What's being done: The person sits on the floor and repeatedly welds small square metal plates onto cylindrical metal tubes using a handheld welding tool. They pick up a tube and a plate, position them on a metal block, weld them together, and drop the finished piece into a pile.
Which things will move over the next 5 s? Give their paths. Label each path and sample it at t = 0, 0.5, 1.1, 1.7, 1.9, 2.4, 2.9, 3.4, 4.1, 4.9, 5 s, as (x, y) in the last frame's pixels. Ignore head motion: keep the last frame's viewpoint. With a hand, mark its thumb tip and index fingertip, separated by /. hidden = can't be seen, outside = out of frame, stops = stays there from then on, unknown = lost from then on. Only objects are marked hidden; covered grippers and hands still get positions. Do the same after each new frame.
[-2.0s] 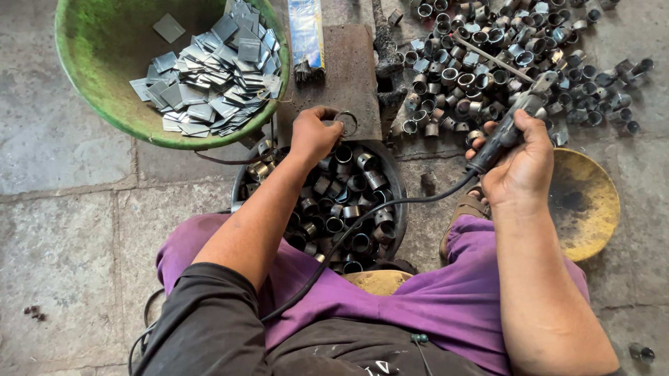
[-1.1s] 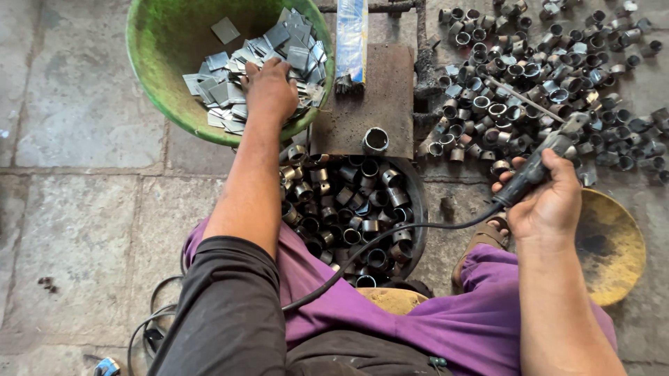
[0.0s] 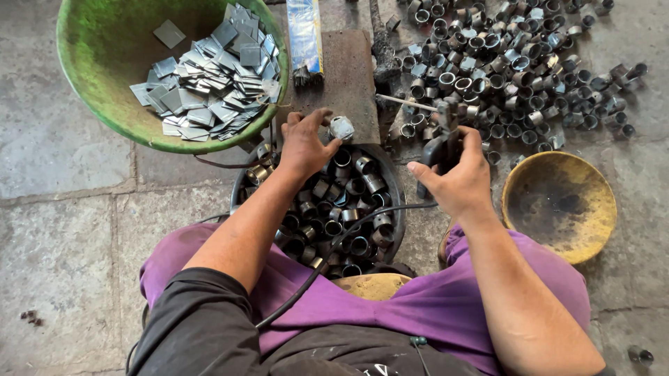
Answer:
welding electrode holder: (441, 144) (412, 150) (401, 156) (400, 156) (399, 156) (400, 157) (411, 144) (382, 156) (383, 157) (479, 131) (484, 130)
left hand: (337, 144)/(330, 113) (338, 142)/(330, 112) (340, 141)/(334, 132) (341, 145)/(334, 133) (341, 145)/(335, 133) (337, 146)/(328, 126) (329, 116)/(325, 104) (308, 84)/(296, 55) (307, 80)/(298, 56) (352, 140)/(363, 105) (354, 137)/(365, 105)
right hand: (414, 168)/(448, 135) (390, 184)/(421, 139) (380, 188)/(407, 145) (379, 187)/(405, 146) (379, 188)/(405, 146) (383, 186)/(404, 147) (382, 173)/(420, 132) (362, 188)/(392, 139) (362, 183)/(389, 139) (488, 125)/(478, 125) (493, 124)/(481, 125)

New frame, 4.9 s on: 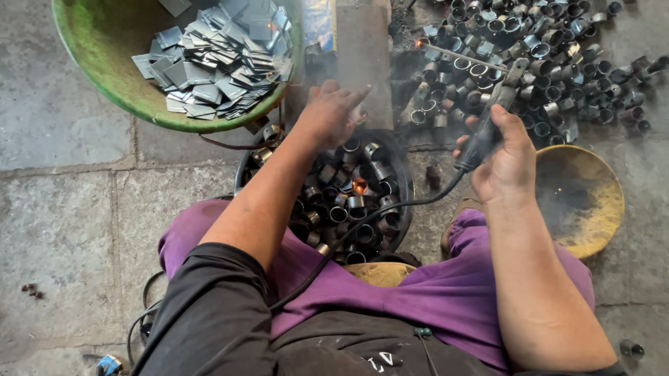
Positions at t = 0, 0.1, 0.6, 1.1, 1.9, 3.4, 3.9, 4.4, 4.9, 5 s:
welding electrode holder: (491, 117) (496, 116) (516, 112) (532, 119) (518, 116) (499, 121) (499, 120) (486, 125) stops
short metal tube: (359, 188) (359, 188) (379, 169) hidden hidden hidden hidden hidden hidden hidden
square metal plate: (359, 186) (359, 186) (379, 166) hidden hidden hidden hidden hidden hidden hidden
short metal tube: hidden hidden hidden hidden (368, 129) (348, 113) stops
square metal plate: hidden hidden hidden hidden hidden hidden (305, 62) (348, 116) (349, 111) (350, 109)
left hand: (356, 123)/(369, 86) (358, 120)/(371, 87) (381, 187)/(400, 155) (340, 178)/(340, 164) (367, 133)/(353, 111) (266, 55)/(261, 32) (306, 76)/(301, 74) (347, 132)/(336, 103) (346, 129)/(335, 91) (345, 128)/(335, 90)
right hand: (502, 111)/(490, 110) (507, 109)/(493, 111) (535, 106)/(512, 104) (551, 110)/(530, 110) (532, 108)/(513, 111) (507, 117)/(501, 119) (508, 116)/(494, 117) (486, 125)/(483, 119) (476, 128)/(482, 117) (469, 129)/(479, 115)

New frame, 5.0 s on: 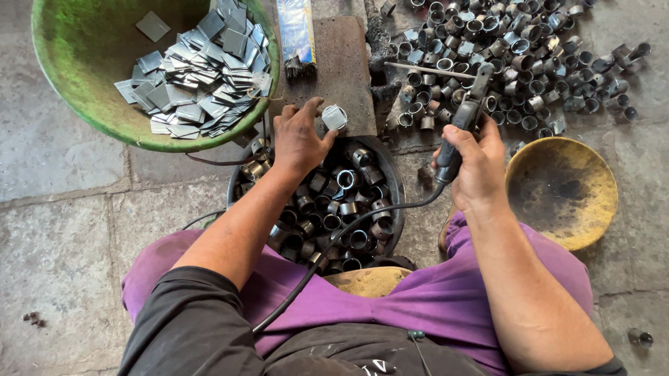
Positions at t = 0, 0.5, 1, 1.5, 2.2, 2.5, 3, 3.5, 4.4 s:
welding electrode holder: (464, 121) (429, 128) (390, 146) (388, 147) (389, 149) (390, 147) (383, 136) (370, 142) (370, 145)
left hand: (333, 135)/(320, 99) (334, 134)/(322, 104) (332, 134)/(325, 123) (332, 132)/(325, 123) (329, 133)/(321, 116) (326, 132)/(322, 113) (307, 87)/(303, 71) (301, 73)/(293, 53) (299, 70)/(289, 48)
right hand: (451, 128)/(461, 114) (400, 156)/(435, 126) (373, 180)/(397, 139) (371, 180)/(395, 140) (371, 177)/(394, 138) (373, 175)/(390, 141) (359, 174)/(393, 126) (351, 180)/(380, 130) (353, 177)/(375, 133)

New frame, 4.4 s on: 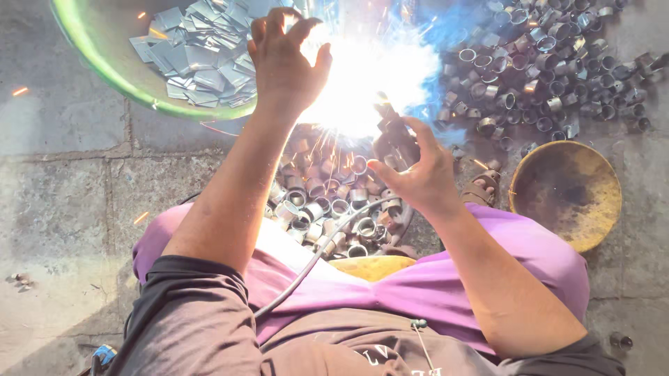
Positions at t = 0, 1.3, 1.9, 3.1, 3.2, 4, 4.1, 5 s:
welding electrode holder: (393, 132) (542, 107) (575, 105) (556, 113) (560, 110) (530, 111) stops
shiny-rimmed metal tube: (359, 164) (359, 164) (360, 165) (361, 109) stops
left hand: (324, 46)/(317, 21) (345, 176)/(365, 158) (362, 199)/(360, 181) (358, 95)/(349, 78) (329, 64)/(321, 49) (253, 34)/(245, 30) (257, 35)/(257, 29) (251, 40)/(204, 12)
right hand: (372, 164)/(401, 120) (575, 94)/(542, 95) (616, 96)/(581, 94) (595, 96)/(560, 95) (595, 98)/(566, 94) (554, 100)/(529, 103) (556, 99)/(529, 101) (548, 101)/(523, 104)

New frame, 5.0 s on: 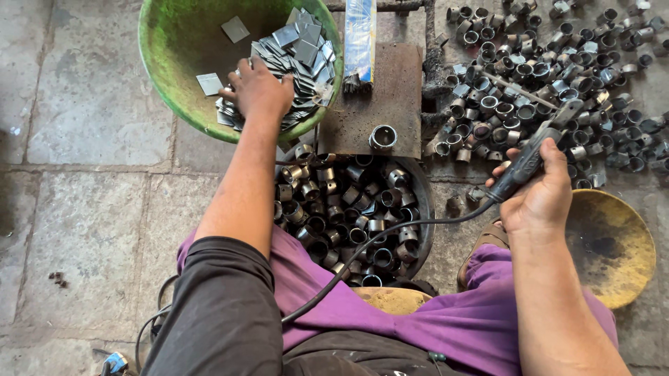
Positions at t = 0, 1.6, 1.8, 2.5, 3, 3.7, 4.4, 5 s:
welding electrode holder: (533, 154) (529, 146) (526, 145) (523, 145) (523, 142) (513, 143) (513, 141) (516, 137)
left hand: (289, 80)/(252, 56) (173, 41)/(151, 49) (144, 36)/(84, 22) (305, 72)/(262, 44) (269, 64)/(236, 49) (301, 76)/(312, 66) (271, 76)/(279, 63) (272, 97)/(275, 71)
right hand: (553, 144)/(530, 146) (549, 138)/(526, 141) (545, 137)/(525, 139) (540, 135)/(522, 138) (538, 132)/(518, 135) (526, 134)/(512, 139) (529, 132)/(512, 135) (531, 128)/(515, 133)

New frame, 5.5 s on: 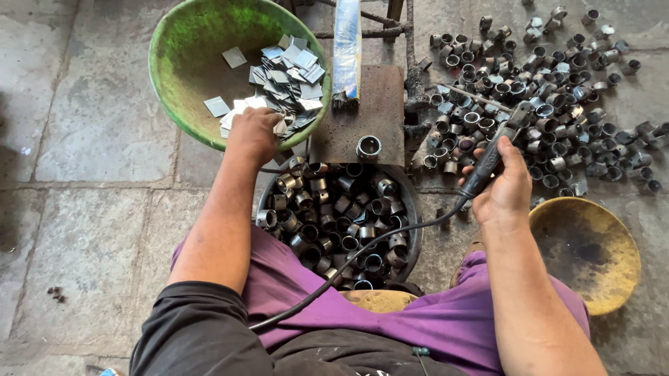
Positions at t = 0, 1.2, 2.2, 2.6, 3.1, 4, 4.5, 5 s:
welding electrode holder: (495, 151) (489, 148) (489, 145) (484, 147) (483, 145) (468, 149) (467, 148) (480, 149)
green bowl of metal plates: (240, 75) (240, 75) (240, 75) (240, 75) (243, 63) (249, 64) (235, 65) (235, 65)
left hand: (272, 137)/(279, 119) (270, 119)/(260, 110) (118, 99)/(119, 105) (181, 105)/(173, 121) (199, 114)/(188, 106) (188, 96)/(178, 90) (168, 90)/(138, 69) (337, 196)/(353, 175)
right hand: (507, 142)/(495, 146) (500, 135)/(487, 142) (498, 133)/(486, 141) (494, 133)/(484, 140) (494, 133)/(480, 140) (474, 136)/(468, 140) (475, 137)/(469, 142) (484, 137)/(479, 142)

